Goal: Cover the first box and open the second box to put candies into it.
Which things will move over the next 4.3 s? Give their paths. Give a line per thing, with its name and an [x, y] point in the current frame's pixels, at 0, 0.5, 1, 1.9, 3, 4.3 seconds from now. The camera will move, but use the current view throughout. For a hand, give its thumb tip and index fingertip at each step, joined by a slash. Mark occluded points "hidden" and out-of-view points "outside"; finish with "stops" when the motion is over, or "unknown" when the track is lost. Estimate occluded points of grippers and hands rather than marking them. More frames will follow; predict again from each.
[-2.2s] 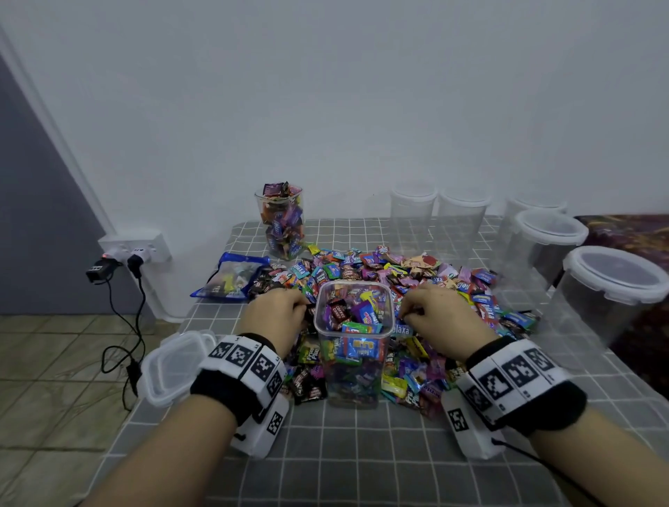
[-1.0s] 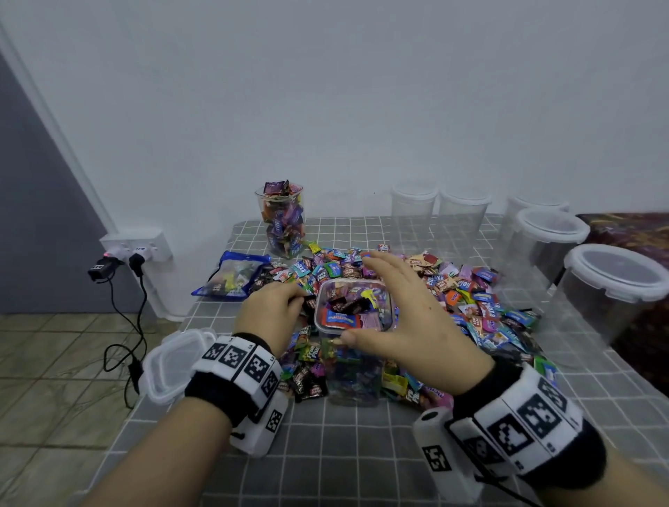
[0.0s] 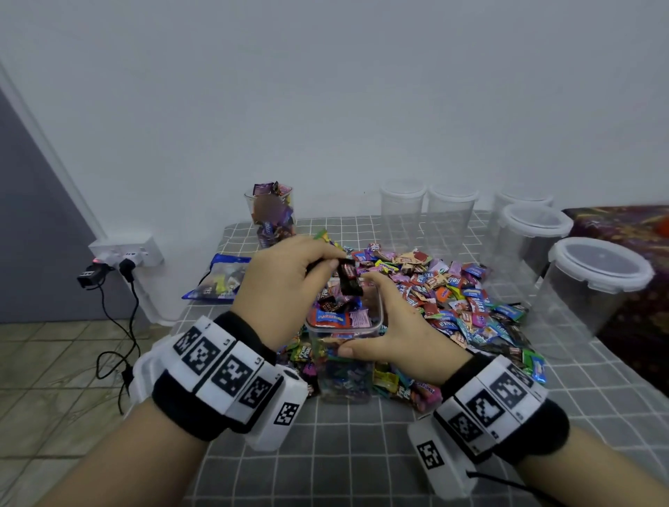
left hand: [330, 257]/[343, 252] [345, 274]/[350, 271] [298, 293]/[296, 271] [299, 350]/[300, 335] [296, 298]/[298, 292] [286, 261]/[289, 245]
right hand: [338, 346]/[358, 269] [342, 349]/[361, 271] [360, 387]/[354, 297] [399, 353]/[386, 337] [379, 260]/[379, 260] [337, 351]/[361, 265]

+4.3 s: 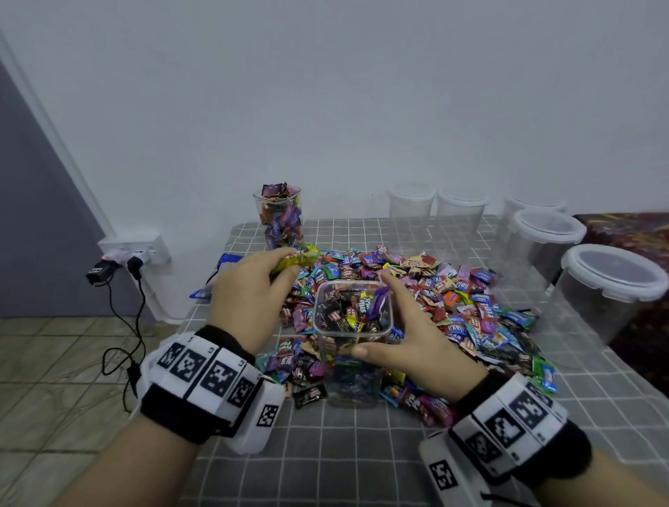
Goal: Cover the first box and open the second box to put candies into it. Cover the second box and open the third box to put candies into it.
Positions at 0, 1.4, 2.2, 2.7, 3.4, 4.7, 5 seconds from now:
square clear plastic box: [353, 343] [353, 343] [352, 342] [357, 314] [341, 197] [343, 208] [343, 208]
left hand: [296, 263]/[299, 247] [362, 300]/[383, 303] [349, 370]/[343, 287] [358, 329]/[349, 272] [354, 195]/[324, 181] [433, 200]/[388, 174] [428, 198]/[388, 175]
right hand: [347, 355]/[371, 268] [349, 352]/[360, 287] [394, 342]/[409, 298] [396, 346]/[410, 303] stops

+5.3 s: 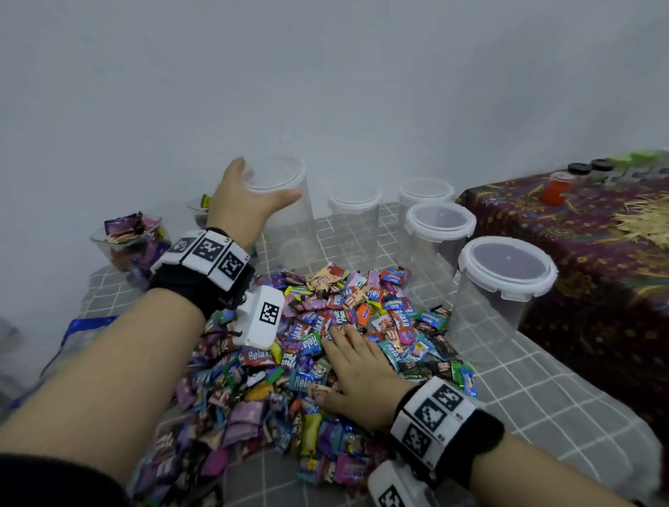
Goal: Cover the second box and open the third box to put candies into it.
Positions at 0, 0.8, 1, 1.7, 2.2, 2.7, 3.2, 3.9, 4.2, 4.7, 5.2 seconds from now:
round clear plastic container: [284, 217] [233, 479] [225, 461] [246, 443] [249, 439] [232, 461] [237, 445] [239, 448] [236, 455] [240, 445] [242, 438]
round white clip lid: [273, 174] [208, 390] [204, 391] [207, 399] [221, 388] [210, 408] [229, 391] [231, 387] [221, 395] [1, 402] outside
left hand: [296, 188]/[238, 154] [204, 450]/[215, 350] [219, 458]/[194, 345] [242, 398]/[228, 375] [237, 412]/[240, 370] [246, 476]/[235, 394] [259, 470]/[230, 372] outside/[120, 325] [252, 470]/[229, 303] [71, 451]/[81, 272] outside/[7, 440]
right hand: [312, 394]/[320, 334] [311, 393]/[321, 331] [307, 388]/[321, 329] [192, 471]/[167, 393] [192, 438]/[172, 393] [154, 502]/[157, 416] [231, 338]/[247, 367] [282, 417]/[255, 370] [219, 495]/[206, 373] [235, 482]/[225, 396] [232, 488]/[228, 392]

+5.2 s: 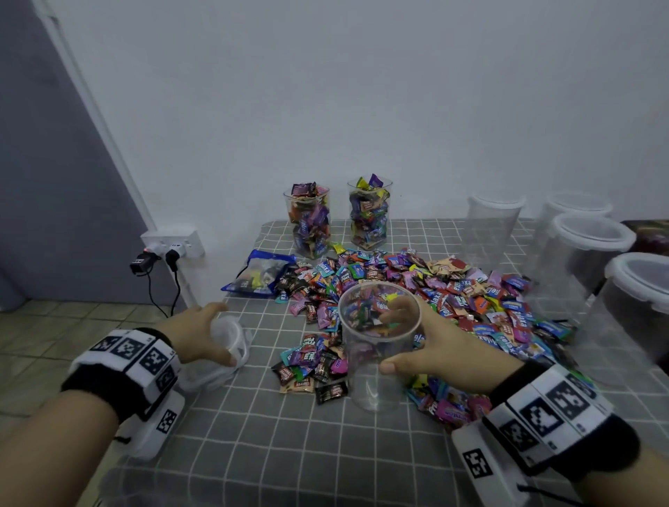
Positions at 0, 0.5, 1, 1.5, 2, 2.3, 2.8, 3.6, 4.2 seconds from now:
left hand: [238, 361]/[226, 304] [272, 338]/[267, 302] [327, 372]/[342, 375] [323, 352]/[320, 365] [335, 330]/[336, 340] [338, 326]/[333, 310] [353, 347]/[351, 289] [341, 318]/[336, 326] [352, 329]/[358, 326]
right hand: [377, 366]/[380, 307] [416, 369]/[407, 338] [456, 396]/[431, 400] [518, 402]/[515, 416] [443, 336]/[437, 345] [465, 308]/[460, 295] [410, 350]/[421, 286] [435, 321]/[426, 316] [434, 307]/[428, 310]

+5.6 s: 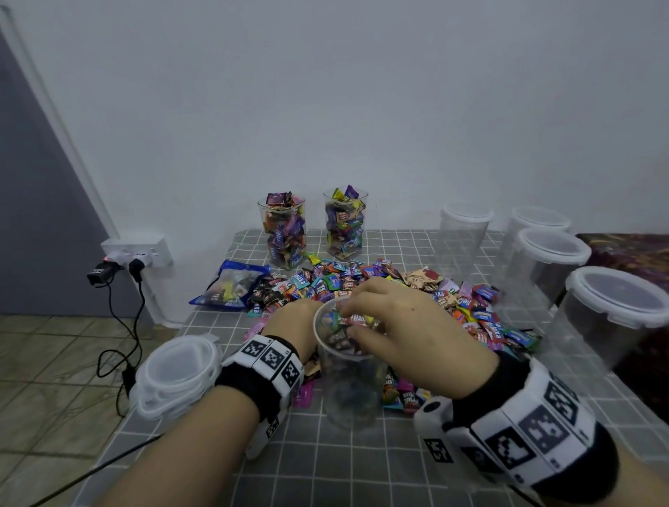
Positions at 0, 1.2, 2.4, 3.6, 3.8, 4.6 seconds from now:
left hand: [325, 314]/[321, 318] [372, 317]/[380, 286] [309, 394]/[299, 317] [299, 326]/[301, 336] [304, 320]/[307, 326] [315, 314]/[309, 329]
right hand: [343, 321]/[332, 314] [351, 370]/[362, 306] [391, 406]/[376, 322] [406, 345]/[388, 339] [408, 341]/[393, 335] [381, 302]/[368, 300]

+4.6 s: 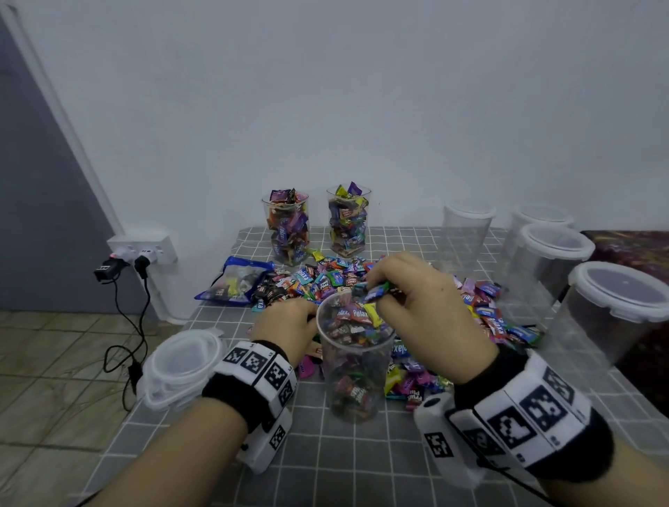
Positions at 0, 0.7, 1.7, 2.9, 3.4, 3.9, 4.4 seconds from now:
left hand: [318, 309]/[312, 323] [319, 306]/[322, 309] [370, 321]/[376, 311] [312, 292]/[287, 281] [332, 300]/[317, 285] [335, 347]/[330, 300] [316, 325]/[315, 329]
right hand: [383, 296]/[371, 294] [341, 354]/[369, 270] [348, 362]/[367, 297] [428, 296]/[457, 289] [400, 312]/[412, 289] [400, 343]/[402, 296] [399, 343]/[396, 318]

